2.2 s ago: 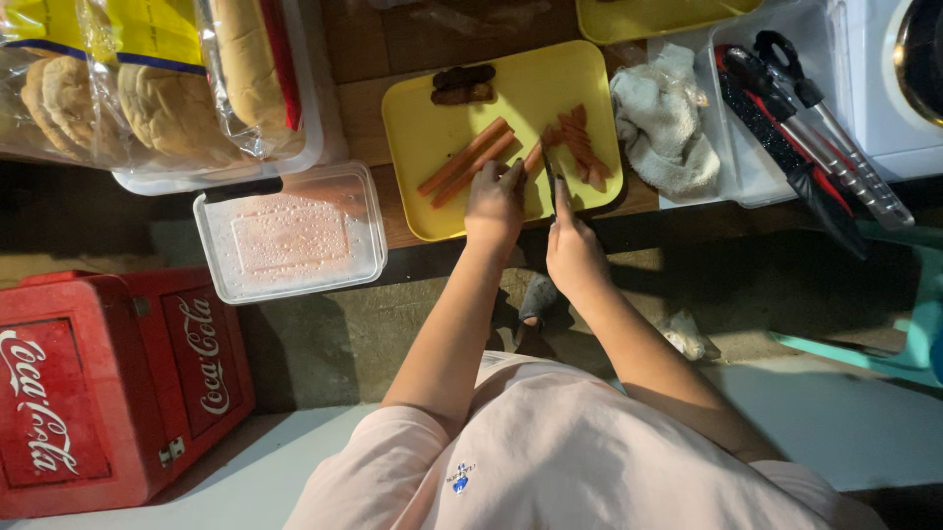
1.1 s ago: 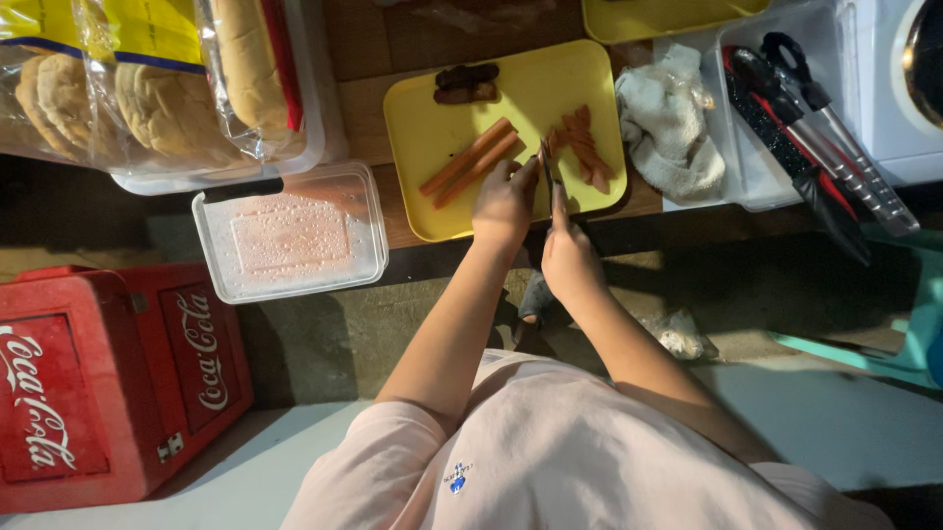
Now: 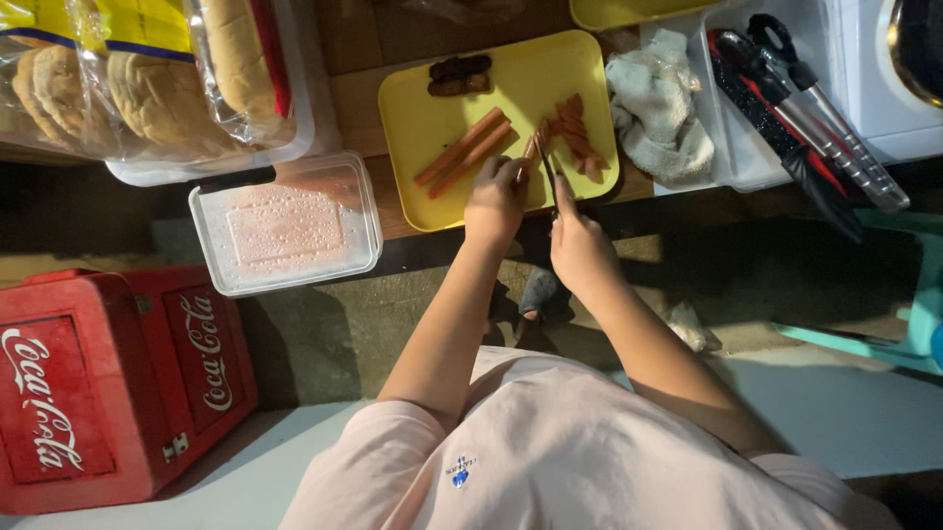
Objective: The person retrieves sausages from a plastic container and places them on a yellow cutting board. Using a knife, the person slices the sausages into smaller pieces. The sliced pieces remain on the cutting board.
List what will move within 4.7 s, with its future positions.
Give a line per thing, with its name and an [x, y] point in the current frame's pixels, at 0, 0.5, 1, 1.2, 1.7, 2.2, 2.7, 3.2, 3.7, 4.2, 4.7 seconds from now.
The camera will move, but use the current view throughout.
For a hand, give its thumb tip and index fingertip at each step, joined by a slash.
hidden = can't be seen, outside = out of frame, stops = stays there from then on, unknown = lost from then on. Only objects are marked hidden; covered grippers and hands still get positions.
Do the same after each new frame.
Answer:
small black-handled knife: [548, 168] [538, 174] [532, 160] [528, 151] [547, 186] [538, 188] [538, 190] [537, 185] [536, 182] [540, 191] [536, 197]
reddish sausage: [526, 159] [522, 166] [522, 164] [519, 166] [520, 168] [518, 171] [520, 172] [520, 172] [521, 177] stops
right hand: [555, 224]/[561, 174] [544, 228]/[552, 182] [532, 222]/[541, 170] [529, 208]/[537, 159] [556, 231]/[562, 196] [543, 230]/[550, 194] [541, 232]/[550, 195] [540, 229]/[549, 193] [541, 227]/[549, 194] [549, 233]/[555, 198] [543, 239]/[550, 203]

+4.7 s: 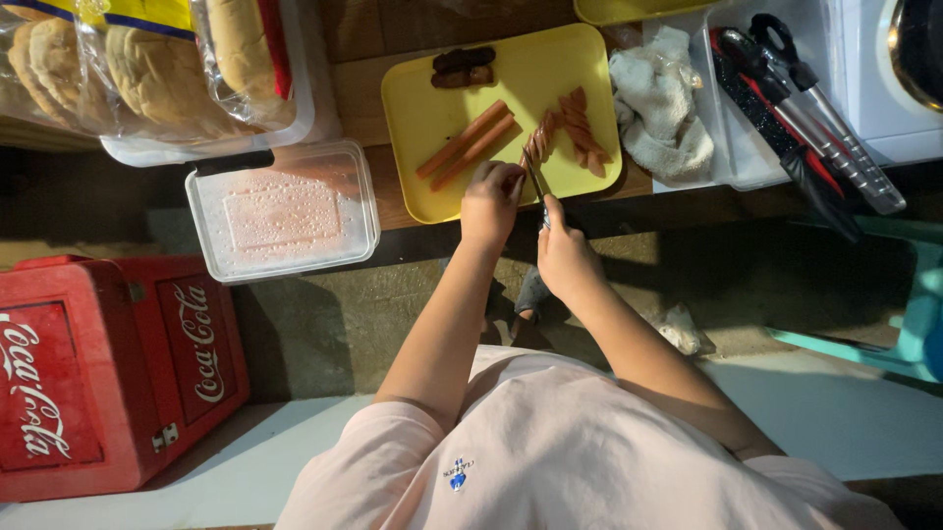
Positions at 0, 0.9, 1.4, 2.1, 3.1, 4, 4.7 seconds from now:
left hand: [522, 177]/[518, 171] [524, 178]/[519, 173] [516, 183]/[513, 170] [518, 182]/[512, 169] [514, 188]/[513, 179] stops
right hand: [543, 230]/[551, 195] [558, 233]/[561, 201] [542, 227]/[550, 193] [537, 216]/[543, 198] [541, 234]/[552, 222] [546, 233]/[558, 220] [550, 236]/[563, 227]

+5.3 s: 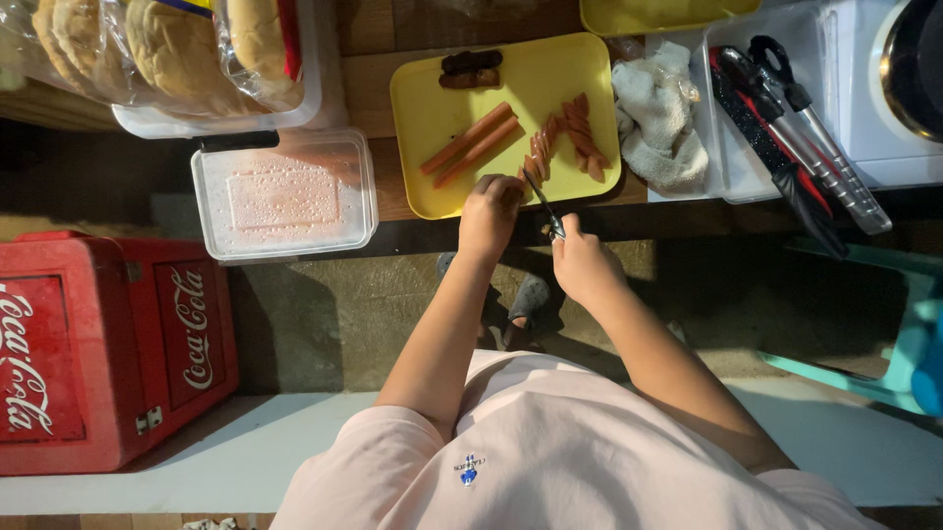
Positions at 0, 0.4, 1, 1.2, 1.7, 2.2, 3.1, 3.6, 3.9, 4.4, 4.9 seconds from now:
small black-handled knife: [544, 203] [543, 207] [538, 202] [541, 206] [585, 190] [535, 190] [546, 154] [539, 155] [539, 155] [534, 153] [542, 175]
reddish sausage: [477, 152] [477, 152] [477, 152] [477, 152] [477, 152] [488, 148] [507, 154] stops
left hand: [519, 192]/[517, 184] [519, 192]/[517, 185] [520, 189]/[518, 184] [517, 185]/[514, 179] [534, 169]/[532, 149] [483, 170]/[476, 149] [505, 177]/[507, 147] [516, 171]/[521, 136] [516, 171]/[523, 133] [520, 175]/[528, 141] [521, 171]/[519, 145]
right hand: [556, 240]/[568, 230] [551, 241]/[563, 231] [547, 234]/[558, 224] [561, 240]/[569, 227] [602, 234]/[611, 231] [549, 222]/[559, 208] [550, 195]/[564, 175] [538, 194]/[551, 180] [536, 194]/[553, 181] [525, 188]/[539, 184] [538, 216]/[554, 208]

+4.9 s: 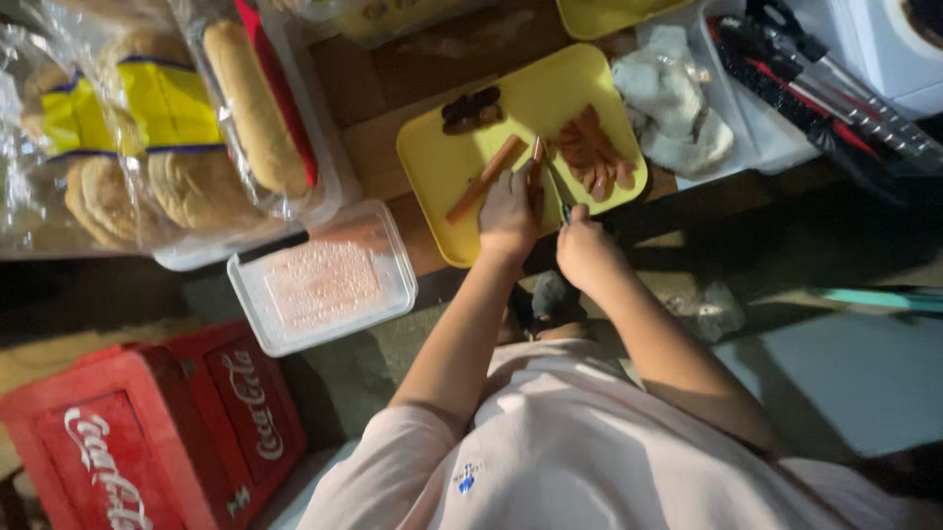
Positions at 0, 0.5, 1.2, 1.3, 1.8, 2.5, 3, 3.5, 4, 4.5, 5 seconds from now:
small black-handled knife: [558, 184] [555, 173] [544, 183] [542, 185] [537, 169] [548, 188] [540, 191] [542, 196] [537, 197] [536, 190] [543, 214]
reddish sausage: [530, 174] [525, 173] [519, 180] [519, 182] [517, 184] [520, 186] [516, 187] [519, 191] stops
left hand: [539, 189]/[531, 165] [528, 194]/[525, 168] [524, 197]/[522, 170] [524, 197]/[522, 170] [523, 197]/[520, 172] [523, 196]/[521, 173] [521, 198]/[520, 172] [524, 198]/[520, 177] [524, 198]/[511, 183] stops
right hand: [565, 226]/[579, 213] [559, 209]/[569, 193] [545, 219]/[557, 212] [544, 221]/[556, 215] [533, 205]/[549, 197] [550, 221]/[563, 215] [543, 225]/[557, 222] [547, 233]/[563, 226] [540, 229]/[556, 225] [535, 228]/[552, 222] [550, 249]/[566, 247]

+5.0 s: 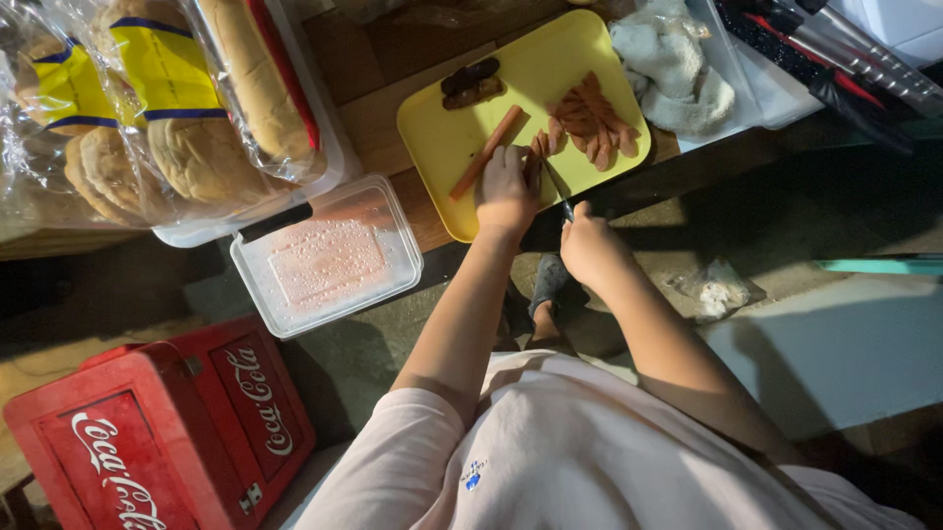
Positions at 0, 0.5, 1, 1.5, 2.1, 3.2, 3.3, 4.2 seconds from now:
small black-handled knife: [558, 187] [555, 167] [548, 177] [544, 167] [550, 180] [551, 181] [547, 180] [534, 166]
left hand: [536, 164]/[526, 157] [531, 167]/[524, 163] [529, 168]/[523, 168] [530, 169]/[523, 166] [529, 169]/[523, 164] [526, 177]/[524, 166] stops
right hand: [567, 223]/[583, 221] [562, 203]/[575, 200] [549, 215]/[565, 209] [549, 204]/[564, 198] [554, 214]/[569, 210] [558, 216]/[573, 213] [551, 213]/[565, 208] [541, 206]/[554, 197]

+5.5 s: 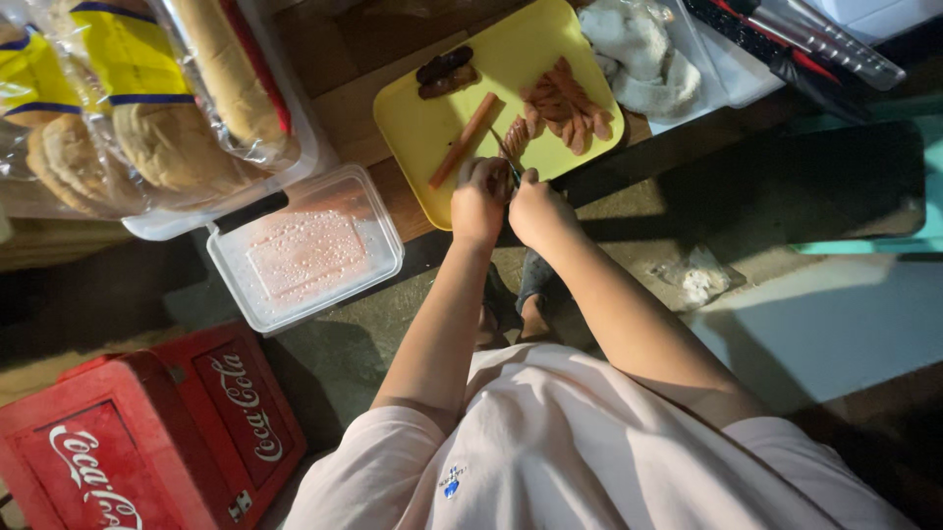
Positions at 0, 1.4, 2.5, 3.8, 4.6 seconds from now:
small black-handled knife: [510, 162] [527, 189] [530, 193] [543, 202] [530, 202]
left hand: [503, 175]/[501, 162] [507, 182]/[506, 173] [507, 190]/[504, 178] stops
right hand: [523, 194]/[534, 187] [535, 223]/[549, 217] [540, 223]/[553, 218] [556, 229]/[569, 226] [539, 232]/[553, 228]

